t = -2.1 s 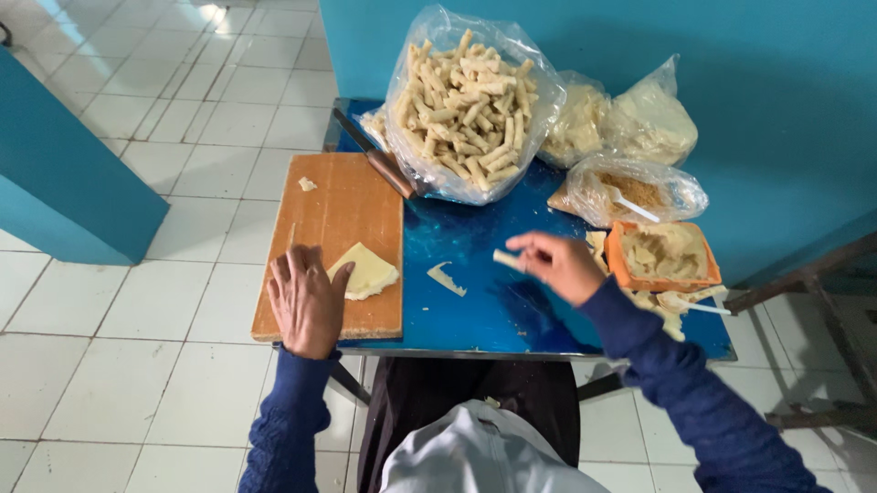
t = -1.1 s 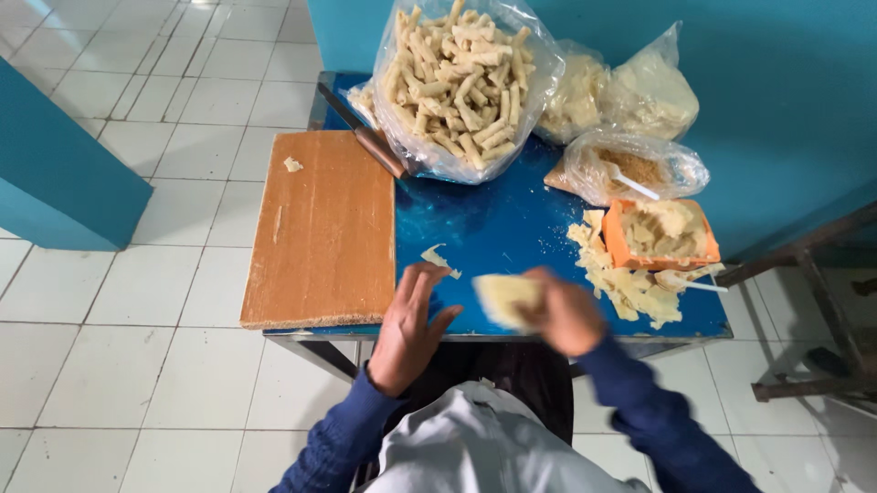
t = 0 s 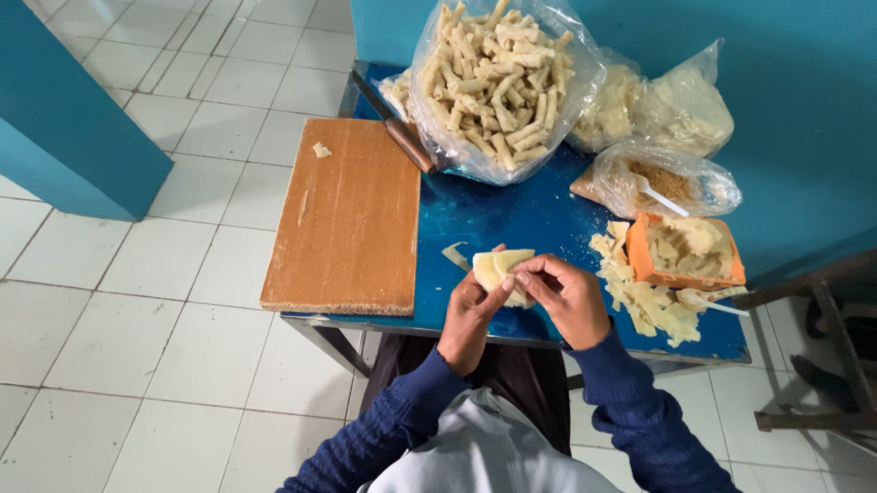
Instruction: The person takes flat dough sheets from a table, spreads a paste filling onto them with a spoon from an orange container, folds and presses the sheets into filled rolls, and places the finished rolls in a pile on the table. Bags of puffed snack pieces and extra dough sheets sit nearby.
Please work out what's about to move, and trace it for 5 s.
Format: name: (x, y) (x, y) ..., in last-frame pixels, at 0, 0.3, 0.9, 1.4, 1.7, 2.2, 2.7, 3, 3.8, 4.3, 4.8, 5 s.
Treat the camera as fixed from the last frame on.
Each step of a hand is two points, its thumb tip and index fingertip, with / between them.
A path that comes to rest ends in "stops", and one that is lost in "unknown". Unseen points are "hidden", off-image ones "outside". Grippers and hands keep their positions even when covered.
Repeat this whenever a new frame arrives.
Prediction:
thin dough sheet: hidden (534, 253) (530, 232) (535, 232) (535, 232) (535, 232) hidden hidden hidden hidden hidden hidden
thin dough sheet: hidden hidden hidden hidden hidden (528, 261) (530, 236) (535, 240) (535, 236) (535, 236) hidden hidden
thin dough sheet: hidden hidden hidden hidden hidden hidden hidden hidden (502, 260) (546, 249) (532, 242) (534, 242)
left hand: (501, 277)/(508, 253) (483, 269)/(499, 256) (460, 260)/(489, 252) (472, 257)/(493, 242) (505, 270)/(501, 243) (489, 266)/(503, 257) (456, 260)/(487, 251) (459, 261)/(488, 250) (474, 263)/(495, 248) (468, 260)/(496, 258) (455, 260)/(484, 251) (457, 259)/(485, 248)
right hand: (521, 275)/(517, 274) (555, 240)/(551, 241) (540, 243)/(534, 233) (504, 268)/(507, 259) (512, 268)/(511, 262) (544, 242)/(536, 245) (543, 241)/(542, 236) (546, 261)/(541, 253) (512, 269)/(515, 264) (569, 232)/(557, 232) (547, 259)/(544, 253) (545, 265)/(541, 254)

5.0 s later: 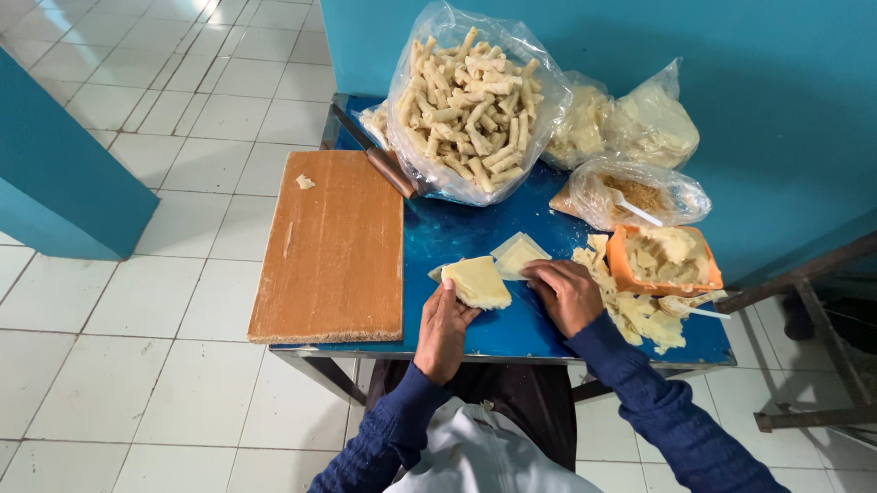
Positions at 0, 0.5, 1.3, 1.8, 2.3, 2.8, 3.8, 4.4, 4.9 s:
thin dough sheet: hidden hidden hidden hidden hidden (482, 275) (527, 271) (527, 278) (533, 269)
left hand: (445, 280)/(473, 267) (455, 280)/(474, 259) (446, 278)/(470, 261) (441, 280)/(462, 259) (447, 280)/(467, 258) (479, 287)/(479, 264) (459, 282)/(468, 263) (444, 281)/(462, 259) (454, 281)/(471, 259)
right hand: (533, 280)/(528, 270) (484, 284)/(485, 276) (546, 252)/(542, 248) (536, 287)/(526, 279) (487, 296)/(491, 280) (494, 283)/(489, 279) (552, 263)/(551, 259) (535, 314)/(524, 298) (475, 290)/(480, 274)

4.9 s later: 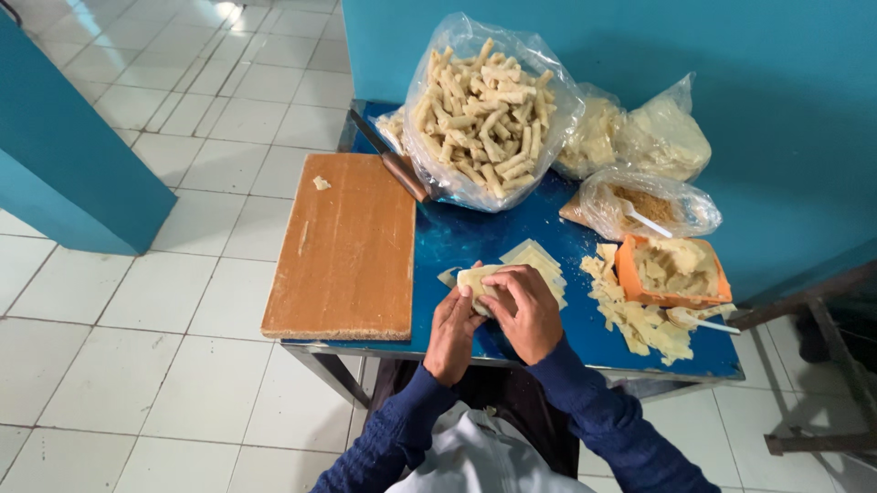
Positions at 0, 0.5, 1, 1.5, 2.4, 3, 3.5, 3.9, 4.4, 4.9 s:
thin dough sheet: hidden (517, 290) (639, 289) hidden hidden hidden hidden hidden hidden hidden
thin dough sheet: hidden hidden hidden (496, 285) (536, 292) (546, 289) hidden hidden hidden hidden
thin dough sheet: hidden hidden hidden hidden hidden hidden (493, 277) (500, 283) (528, 286) (506, 292)
left hand: (462, 286)/(480, 265) (464, 286)/(489, 275) (465, 285)/(486, 268) (470, 286)/(489, 267) (451, 288)/(464, 262) (455, 284)/(474, 260) (490, 287)/(482, 257) (488, 288)/(486, 263) (482, 291)/(486, 268) (502, 297)/(494, 272)
right hand: (483, 295)/(488, 279) (542, 270)/(539, 267) (634, 285)/(631, 267) (505, 287)/(503, 280) (558, 322)/(546, 307) (480, 306)/(486, 286) (505, 282)/(502, 281) (507, 274)/(499, 278) (552, 268)/(542, 262) (515, 293)/(509, 295)

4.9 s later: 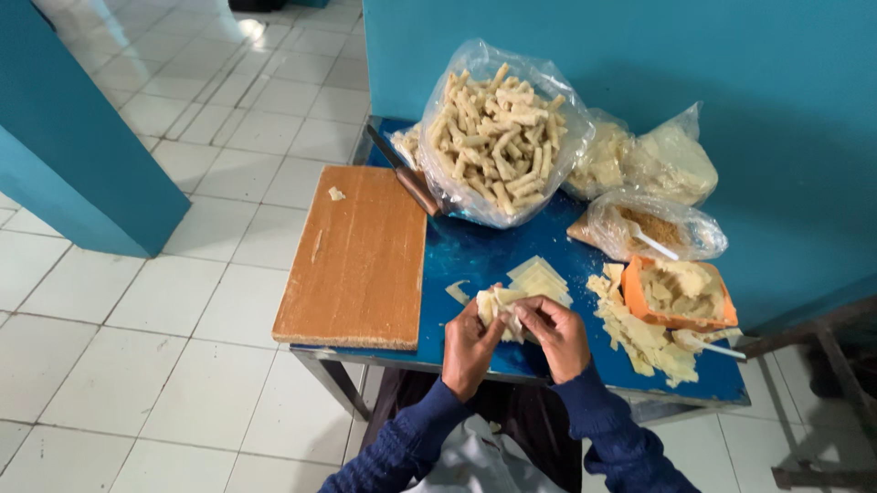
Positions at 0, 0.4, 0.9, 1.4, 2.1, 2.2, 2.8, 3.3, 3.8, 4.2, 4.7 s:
thin dough sheet: (511, 308) (521, 309) (517, 302) (519, 303) (572, 307) (584, 294) (536, 334) hidden hidden hidden hidden
thin dough sheet: hidden hidden hidden hidden hidden hidden hidden (505, 301) (608, 324) (550, 333) hidden
left hand: (507, 314)/(500, 288) (498, 311)/(499, 286) (513, 318)/(500, 282) (510, 318)/(498, 280) (481, 305)/(489, 290) (477, 302)/(488, 287) (466, 300)/(482, 282) (474, 301)/(490, 279) (469, 297)/(487, 280) (472, 310)/(484, 280) (501, 313)/(497, 279)
right hand: (520, 310)/(514, 311) (540, 304)/(532, 303) (527, 312)/(520, 315) (526, 314)/(520, 318) (600, 288)/(593, 288) (591, 294)/(586, 289) (548, 354)/(538, 332) (514, 308)/(516, 306) (620, 319)/(612, 312) (572, 323)/(569, 311) (520, 309)/(520, 309)

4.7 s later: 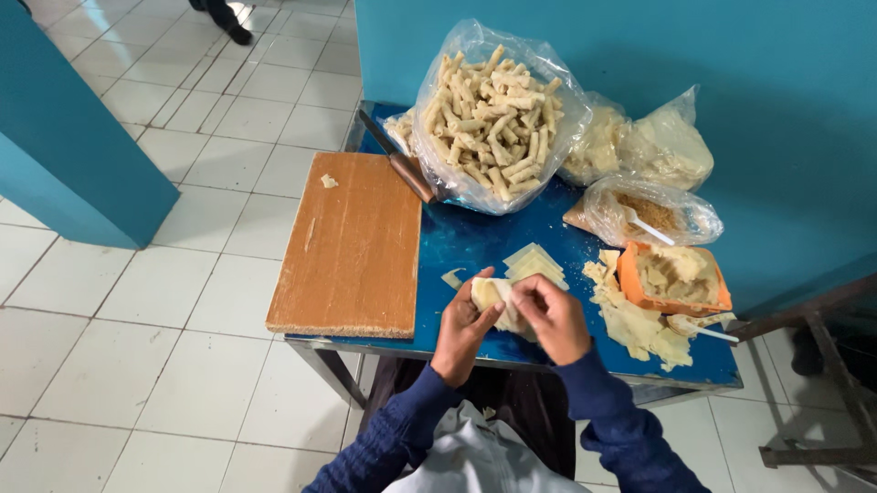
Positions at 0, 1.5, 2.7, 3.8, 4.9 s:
stack of pale dough sheets: (492, 301) (478, 305) (418, 281) (369, 276) (369, 276)
thin dough sheet: (504, 296) (537, 333) (532, 334) hidden hidden
thin dough sheet: hidden hidden (551, 315) (536, 349) (537, 346)
left hand: (497, 301)/(492, 267) (448, 296)/(459, 275) (404, 268)/(406, 251) (516, 378)/(525, 349) (496, 377)/(523, 345)
right hand: (516, 296)/(516, 297) (565, 330)/(553, 319) (568, 319)/(566, 312) (567, 359)/(565, 346) (681, 320)/(682, 278)

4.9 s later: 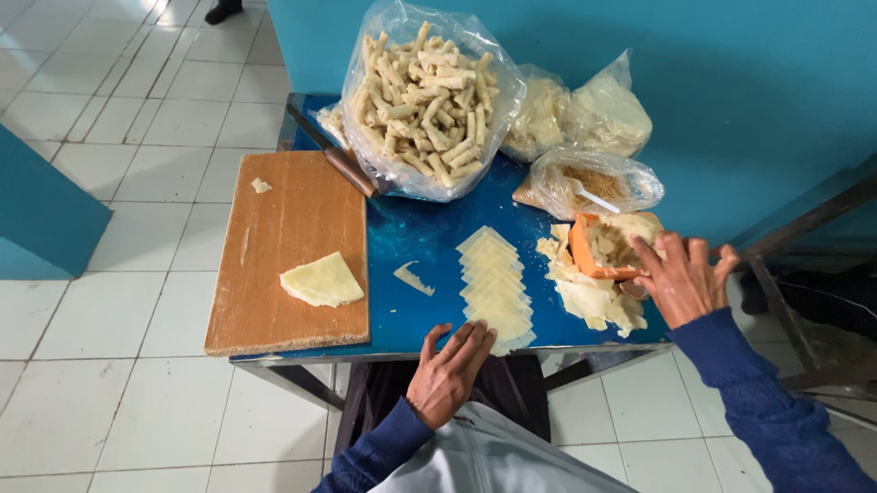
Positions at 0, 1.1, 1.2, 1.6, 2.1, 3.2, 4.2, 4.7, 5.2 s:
left hand: (467, 362)/(490, 328) (466, 361)/(487, 327) (462, 361)/(486, 328) (463, 360)/(486, 328) (463, 364)/(486, 329) (489, 360)/(489, 325) (509, 361)/(491, 327) (501, 330)/(488, 282) (497, 324)/(489, 288)
right hand: (638, 282)/(635, 241) (638, 285)/(644, 236) (629, 286)/(634, 241) (663, 282)/(662, 244) (646, 278)/(654, 265) (553, 325)/(501, 302) (548, 311)/(502, 284) (541, 308)/(490, 274) (553, 301)/(505, 282)

